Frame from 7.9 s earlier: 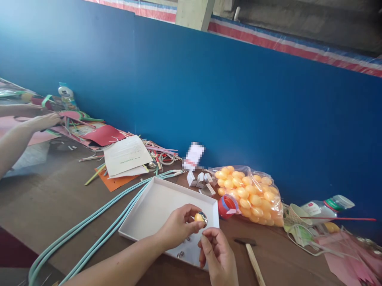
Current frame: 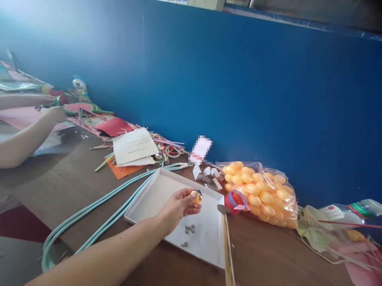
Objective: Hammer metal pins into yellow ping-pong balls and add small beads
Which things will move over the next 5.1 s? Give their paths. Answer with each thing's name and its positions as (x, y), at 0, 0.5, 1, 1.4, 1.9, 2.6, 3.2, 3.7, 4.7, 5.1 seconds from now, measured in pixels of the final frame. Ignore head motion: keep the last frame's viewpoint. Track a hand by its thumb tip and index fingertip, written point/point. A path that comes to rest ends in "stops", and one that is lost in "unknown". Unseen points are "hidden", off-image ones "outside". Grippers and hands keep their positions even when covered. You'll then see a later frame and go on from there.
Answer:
yellow ping-pong ball with metal beads: (196, 196) (196, 196) (196, 197) (197, 197) (197, 199) (201, 201) (203, 206) (204, 209) stops
left hand: (199, 192)/(198, 194) (198, 194)/(197, 194) (199, 194)/(198, 195) (199, 194)/(198, 194) (200, 194)/(199, 195) (201, 197)/(201, 197) (205, 203)/(206, 201) (206, 206)/(209, 206) (208, 208)/(209, 207) (208, 210)/(211, 205)

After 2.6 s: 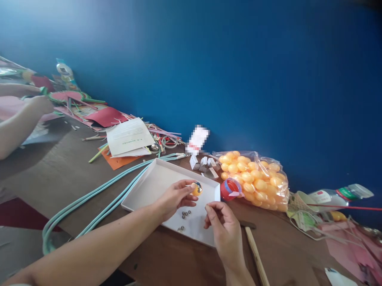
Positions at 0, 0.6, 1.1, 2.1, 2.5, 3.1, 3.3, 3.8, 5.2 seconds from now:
yellow ping-pong ball with metal beads: (196, 189) (199, 194) (200, 196) (200, 198) (201, 198) (202, 199) stops
left hand: (197, 186)/(197, 185) (201, 191)/(202, 189) (201, 194)/(204, 194) (203, 195)/(205, 195) (203, 197)/(206, 193) (204, 199)/(207, 195) stops
right hand: (208, 208)/(207, 209) (211, 208)/(209, 207) (209, 211)/(208, 207) (215, 210)/(212, 208) (216, 210)/(217, 208) (207, 209)/(207, 208) stops

